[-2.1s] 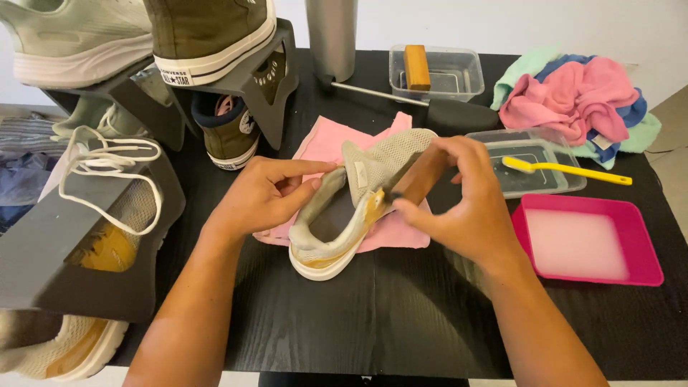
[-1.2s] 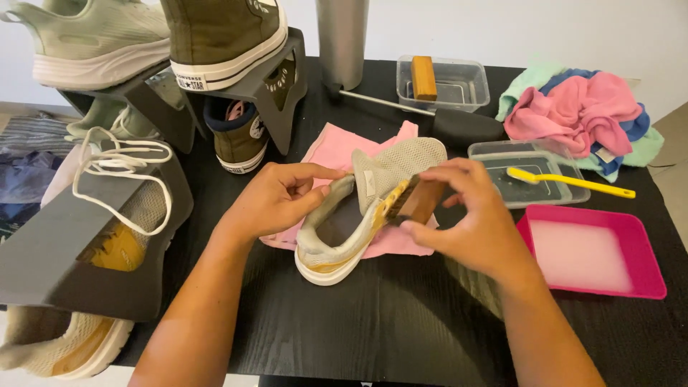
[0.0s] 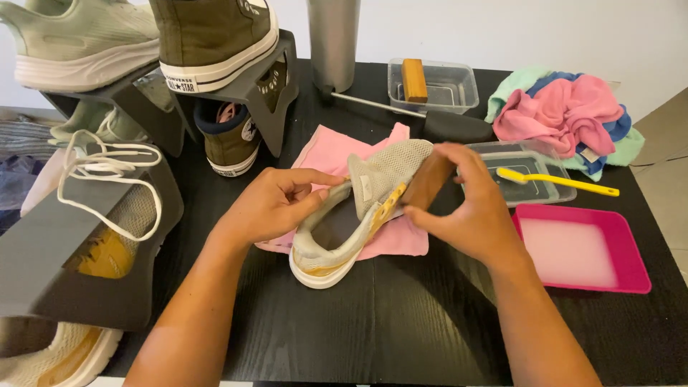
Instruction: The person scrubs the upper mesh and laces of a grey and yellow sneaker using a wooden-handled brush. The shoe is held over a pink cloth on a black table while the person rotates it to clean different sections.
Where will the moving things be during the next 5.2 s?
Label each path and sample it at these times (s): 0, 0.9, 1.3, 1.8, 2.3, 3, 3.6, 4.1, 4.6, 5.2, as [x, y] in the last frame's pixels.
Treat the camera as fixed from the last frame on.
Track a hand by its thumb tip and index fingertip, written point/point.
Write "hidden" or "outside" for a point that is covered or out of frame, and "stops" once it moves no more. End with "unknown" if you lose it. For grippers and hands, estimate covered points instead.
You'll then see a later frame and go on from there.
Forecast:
grey and yellow sneaker: [357, 209] [364, 212] [364, 212] [369, 218] [371, 252] [365, 254] [307, 287] [335, 247] [360, 221] [370, 230]
dark wooden-handled brush: [427, 182] [433, 166] [442, 170] [444, 189] [489, 195] [503, 188] [524, 205] [524, 205] [524, 205] [509, 196]
flat pink cloth: [349, 193] [349, 193] [349, 193] [349, 193] [349, 193] [349, 193] [349, 193] [376, 234] [371, 247] [362, 251]
left hand: [321, 196]/[339, 185] [309, 192]/[325, 181] [324, 261]/[331, 246] [335, 280]/[335, 257] [320, 261]/[305, 245] [333, 231]/[308, 240] [244, 214]/[178, 245] [282, 172]/[229, 198] [327, 157]/[290, 173] [327, 198]/[314, 200]
right hand: [410, 215]/[437, 149] [407, 182]/[453, 138] [418, 188]/[450, 142] [422, 209]/[434, 178] [471, 224]/[492, 153] [481, 197]/[516, 172] [431, 241]/[436, 211] [458, 334]/[464, 314] [253, 361]/[279, 294] [504, 199]/[530, 178]

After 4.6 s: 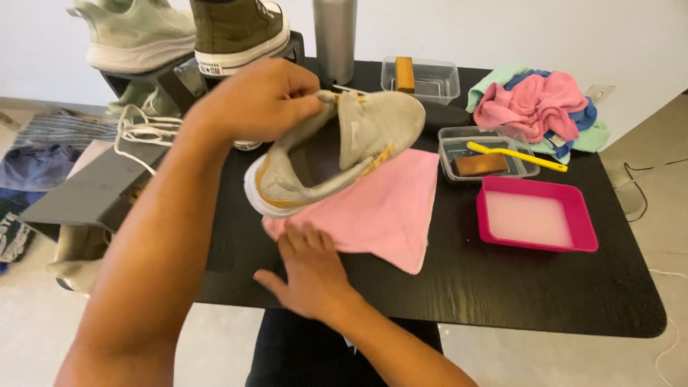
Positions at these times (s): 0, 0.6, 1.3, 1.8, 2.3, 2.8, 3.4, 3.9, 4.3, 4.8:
grey and yellow sneaker: [335, 148] [353, 179] [349, 178] [353, 175] [341, 170] [349, 167] [358, 154] [354, 156] [346, 158] [348, 157]
dark wooden-handled brush: [479, 164] [475, 162] [470, 164] [492, 136] [495, 136] [497, 128] [494, 137] [472, 129] [400, 162] [402, 174]
left hand: [315, 104]/[288, 114] [320, 153]/[310, 157] [310, 214]/[316, 195] [330, 205]/[332, 198] [303, 185]/[306, 182] [347, 134]/[328, 126] [363, 127]/[353, 130] [350, 139]/[350, 138] [334, 141]/[339, 141] [352, 133]/[355, 129]
right hand: [256, 274]/[280, 233] [466, 160]/[492, 146] [450, 166]/[492, 143] [468, 138]/[505, 125] [463, 143]/[508, 125] [477, 127]/[510, 113] [472, 140]/[506, 124] [448, 137]/[480, 107] [400, 189]/[391, 137] [405, 200]/[395, 147]

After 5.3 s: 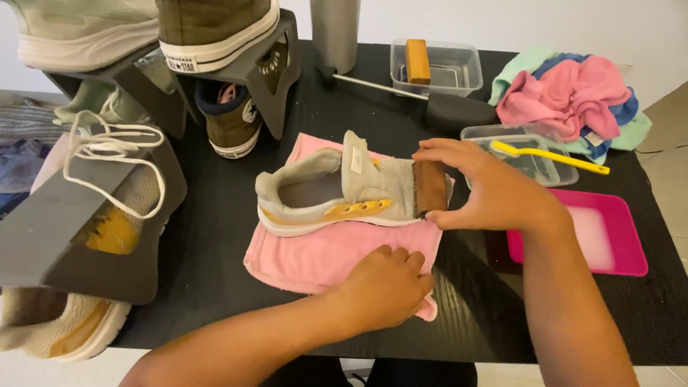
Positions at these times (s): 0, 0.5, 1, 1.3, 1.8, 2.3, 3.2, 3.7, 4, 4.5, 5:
grey and yellow sneaker: [349, 193] [349, 193] [349, 193] [349, 193] [363, 178] stops
dark wooden-handled brush: [429, 187] [439, 179] [444, 183] [466, 152] [463, 151] [440, 157] [456, 156] [456, 168] [452, 152] [420, 156] [412, 139]
flat pink cloth: [344, 232] [350, 232] [355, 233] [365, 232] stops
left hand: [424, 308]/[418, 281] [412, 305]/[414, 306] [449, 312]/[428, 297] [391, 222]/[381, 203] [370, 183]/[347, 164] [380, 203]/[357, 183] [380, 205]/[363, 189] [376, 202]/[361, 196] [377, 202]/[363, 190] [360, 175]/[359, 178] [360, 178]/[353, 183]
right hand: [433, 220]/[412, 160] [433, 214]/[431, 149] [438, 220]/[432, 160] [449, 185]/[467, 118] [444, 179]/[471, 113] [428, 186]/[444, 122] [439, 182]/[459, 126] [450, 204]/[450, 138] [438, 186]/[449, 126] [415, 188]/[418, 128] [407, 176]/[401, 108]

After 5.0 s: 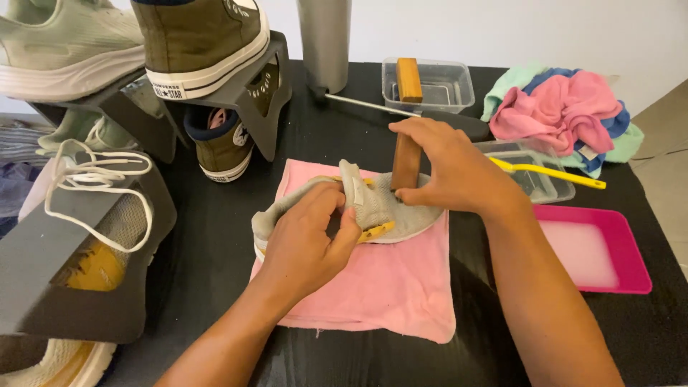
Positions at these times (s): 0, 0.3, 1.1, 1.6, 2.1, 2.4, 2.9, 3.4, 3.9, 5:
dark wooden-handled brush: [405, 162] [398, 178] [397, 187] [414, 200] [386, 193] [379, 205] [388, 206] [401, 192] [418, 183] [437, 207]
left hand: [353, 207]/[346, 211] [350, 211]/[345, 222] [352, 213]/[346, 225] [350, 212]/[347, 222] [352, 213]/[341, 225] [339, 201]/[330, 230] [347, 219]/[358, 221] [359, 228]/[375, 209] [368, 239]/[388, 221] [387, 283]/[393, 234]
right hand: [402, 200]/[393, 131] [405, 213]/[385, 140] [408, 222]/[381, 177] [421, 235]/[404, 205] [410, 237]/[387, 190] [406, 254]/[381, 200] [420, 255]/[375, 187] [415, 243]/[385, 155] [429, 240]/[400, 155] [435, 242]/[417, 180]

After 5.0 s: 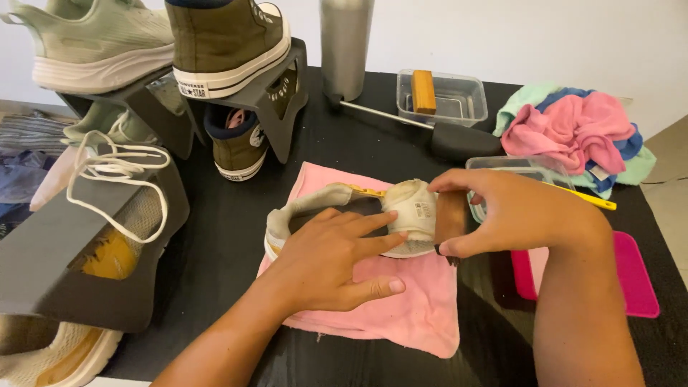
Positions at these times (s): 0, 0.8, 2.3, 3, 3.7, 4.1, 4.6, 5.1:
dark wooden-handled brush: [450, 217] [464, 167] [436, 202] [407, 185] [388, 200] [401, 182] [409, 212] [411, 219]
left hand: [400, 289]/[406, 241] [377, 227]/[378, 204] [385, 254]/[359, 261] [369, 216]/[377, 193] [346, 186]/[365, 219] [348, 195]/[374, 202] [361, 209]/[384, 198] [356, 199]/[382, 198]
right hand: [448, 251]/[431, 190] [484, 187]/[460, 141] [454, 240]/[427, 175] [422, 222]/[401, 159] [391, 249]/[379, 165] [390, 237]/[420, 149] [404, 253]/[420, 180] [403, 254]/[412, 191]

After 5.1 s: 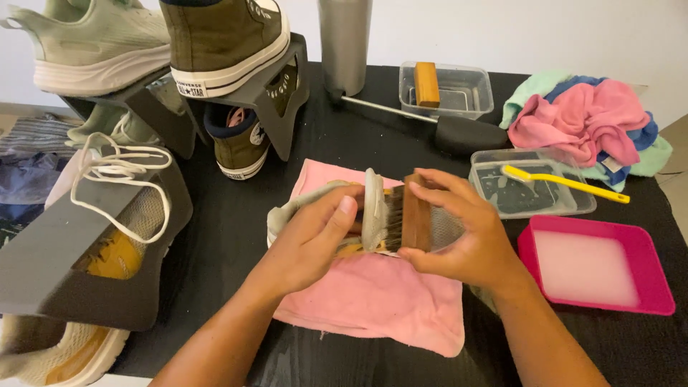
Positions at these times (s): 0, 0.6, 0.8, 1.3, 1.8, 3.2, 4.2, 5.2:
dark wooden-handled brush: [410, 216] [403, 213] [410, 215] [413, 216] [425, 219] [459, 213] [448, 214] [479, 188]
left hand: [350, 197]/[379, 195] [350, 197]/[373, 193] [354, 198]/[377, 193] [359, 201]/[382, 198] [356, 198]/[379, 193] [376, 220]/[373, 192] [370, 209]/[368, 197] [369, 211]/[358, 221]
right hand: [402, 252]/[410, 188] [398, 250]/[407, 188] [404, 243]/[408, 187] [412, 255]/[411, 196] [422, 258]/[413, 202] [438, 245]/[460, 187] [426, 248]/[445, 188] [451, 221]/[478, 157]

